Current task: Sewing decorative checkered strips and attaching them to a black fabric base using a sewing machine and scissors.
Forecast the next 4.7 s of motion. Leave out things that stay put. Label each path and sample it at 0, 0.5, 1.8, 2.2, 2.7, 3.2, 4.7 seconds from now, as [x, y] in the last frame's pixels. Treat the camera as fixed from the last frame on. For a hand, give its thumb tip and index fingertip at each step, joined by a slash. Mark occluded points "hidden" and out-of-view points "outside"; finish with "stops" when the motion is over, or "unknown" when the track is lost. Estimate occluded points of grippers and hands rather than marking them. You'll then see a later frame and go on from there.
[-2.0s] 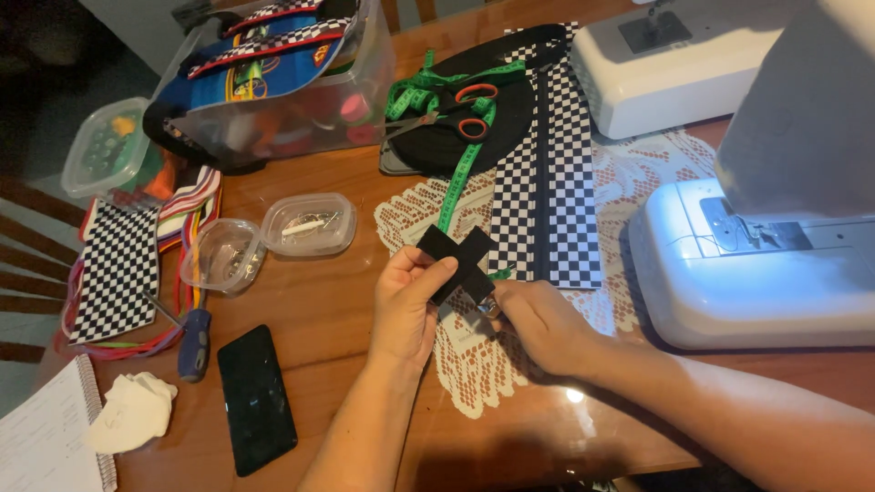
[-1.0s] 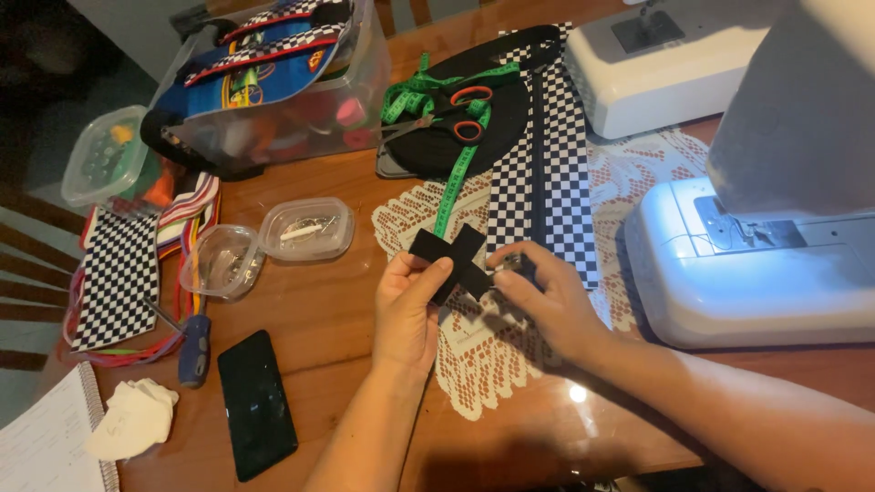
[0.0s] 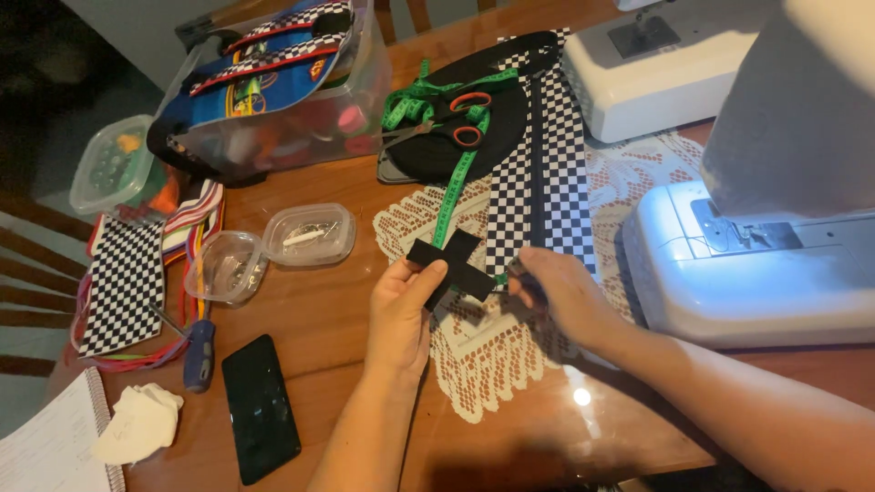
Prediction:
crossed black webbing strips: [451, 268] [454, 267] [479, 268] [485, 299] [439, 258] [443, 259] [362, 241]
black and yellow lighter: [521, 277] [512, 292] [533, 261] [528, 277] [520, 275] [501, 296] [447, 296]
left hand: [450, 260]/[439, 257] [451, 260]/[440, 255] [484, 274]/[471, 268] [502, 305]/[491, 290] [441, 258]/[428, 256] [444, 258]/[434, 266] [363, 241]/[349, 249]
right hand: [527, 252]/[512, 292] [512, 274]/[510, 314] [496, 288]/[518, 241] [511, 301]/[512, 251] [526, 252]/[511, 284] [502, 275]/[509, 321] [472, 294]/[448, 282]

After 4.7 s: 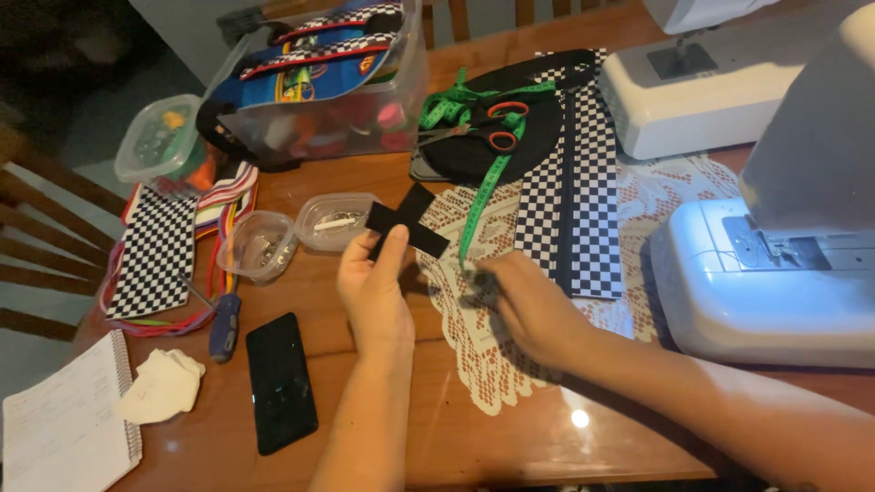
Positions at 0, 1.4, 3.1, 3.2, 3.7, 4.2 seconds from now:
crossed black webbing strips: [406, 224] [406, 259] stops
black and yellow lighter: [479, 286] hidden [387, 281] stops
long checkered zipper panel: [569, 191] [609, 189] [648, 414] [631, 410] [635, 410] [672, 415]
left hand: [403, 226]/[388, 232] [402, 258]/[369, 231] [404, 305]/[384, 309] [389, 315]/[363, 313] [755, 316]/[735, 271] [701, 243]/[681, 248]
right hand: [500, 287]/[477, 275] [596, 279]/[579, 243] outside outside/[822, 467] [860, 460]/[794, 439] [844, 456]/[813, 434]

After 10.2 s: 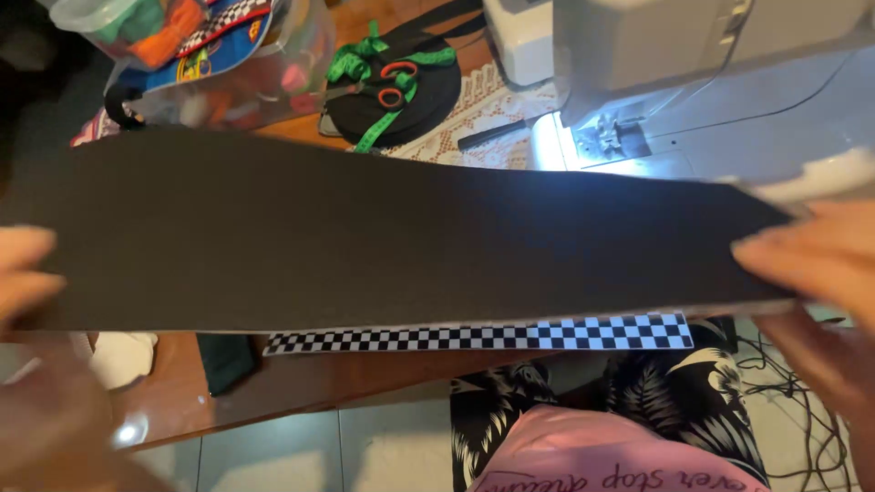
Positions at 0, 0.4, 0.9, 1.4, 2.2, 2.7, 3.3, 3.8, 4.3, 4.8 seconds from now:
long black fabric panel: [396, 246] [487, 295] [458, 272] [485, 290] [477, 338] [459, 325] [472, 310] [473, 311] [472, 300] [472, 316]
left hand: [76, 313]/[112, 283] [318, 333]/[324, 290] [477, 336]/[472, 330] [323, 388]/[299, 375] [606, 403]/[603, 317] [583, 404]/[565, 313] [592, 381]/[589, 267] [590, 375]/[592, 265] [582, 359]/[576, 255] [609, 361]/[604, 271]
right hand: [751, 291]/[731, 252] [641, 327]/[620, 310] [629, 296]/[612, 267] [663, 348]/[623, 337] [676, 373]/[636, 365] [725, 251]/[786, 203] [730, 264]/[741, 244] [672, 340]/[674, 327] [660, 344]/[668, 334] [692, 347]/[680, 324]

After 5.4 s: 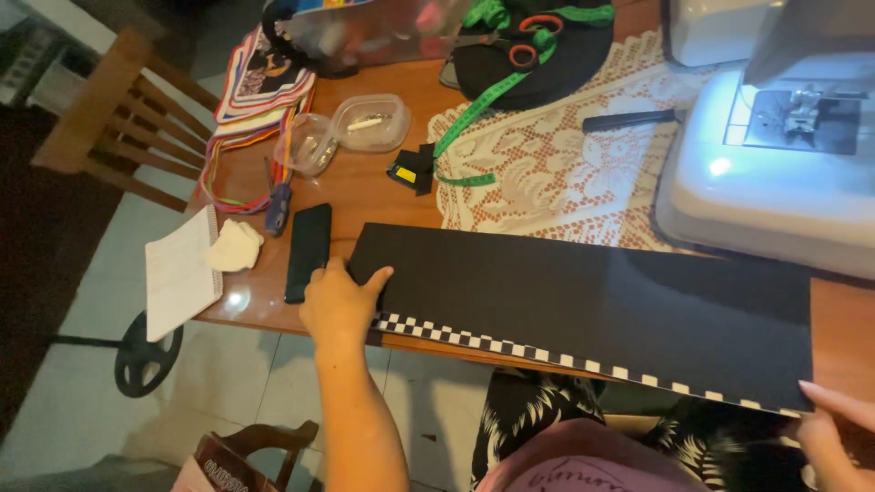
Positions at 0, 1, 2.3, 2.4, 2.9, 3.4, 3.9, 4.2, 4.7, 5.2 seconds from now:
long checkered zipper panel: [547, 355] [689, 382] [489, 241] stops
long black fabric panel: [581, 301] [525, 303] [582, 290] [584, 290] [586, 289] [583, 294] [567, 296] [549, 301] [523, 320] [520, 324]
left hand: [387, 265]/[343, 268] [574, 362]/[570, 292] [679, 399]/[723, 282] [680, 401]/[726, 284] [690, 402]/[730, 285] [691, 405]/[734, 287] [695, 409]/[734, 289] [690, 414]/[732, 297] [681, 447]/[740, 327] [673, 453]/[736, 334]
right hand: [809, 419]/[800, 386] [777, 398]/[759, 375] [772, 368]/[785, 342] [772, 368]/[787, 342] [774, 366]/[786, 342] [772, 364]/[778, 339] [836, 343]/[813, 320] outside [854, 160]/outside [776, 412]/[749, 383]

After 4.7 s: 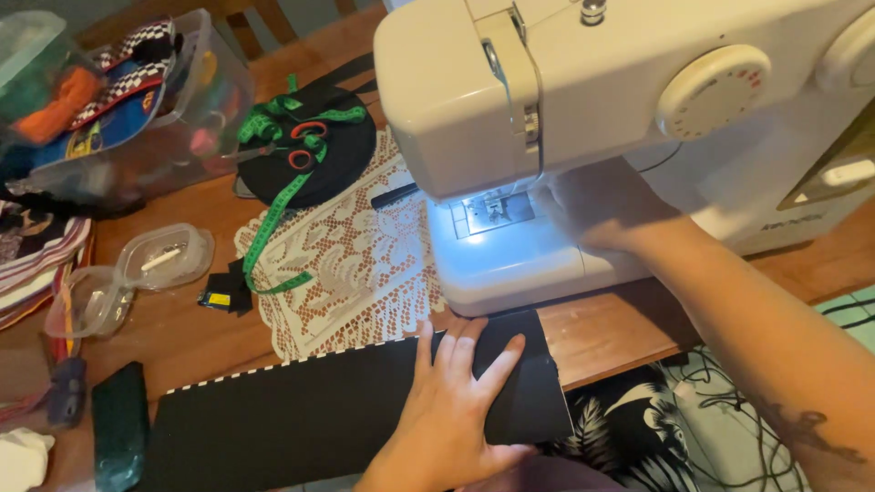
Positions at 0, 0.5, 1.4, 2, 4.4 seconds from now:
long checkered zipper panel: [294, 362] [294, 362] [343, 358] hidden hidden
long black fabric panel: [358, 410] [355, 415] [363, 406] [364, 356] [380, 268]
left hand: [529, 458]/[522, 338] [530, 466]/[524, 343] [518, 400]/[528, 379] [494, 369]/[506, 336] [526, 293]/[506, 236]
right hand: [537, 188]/[570, 213] [566, 397]/[542, 382] [566, 391]/[537, 365] [550, 335]/[511, 310] [587, 396]/[591, 397]

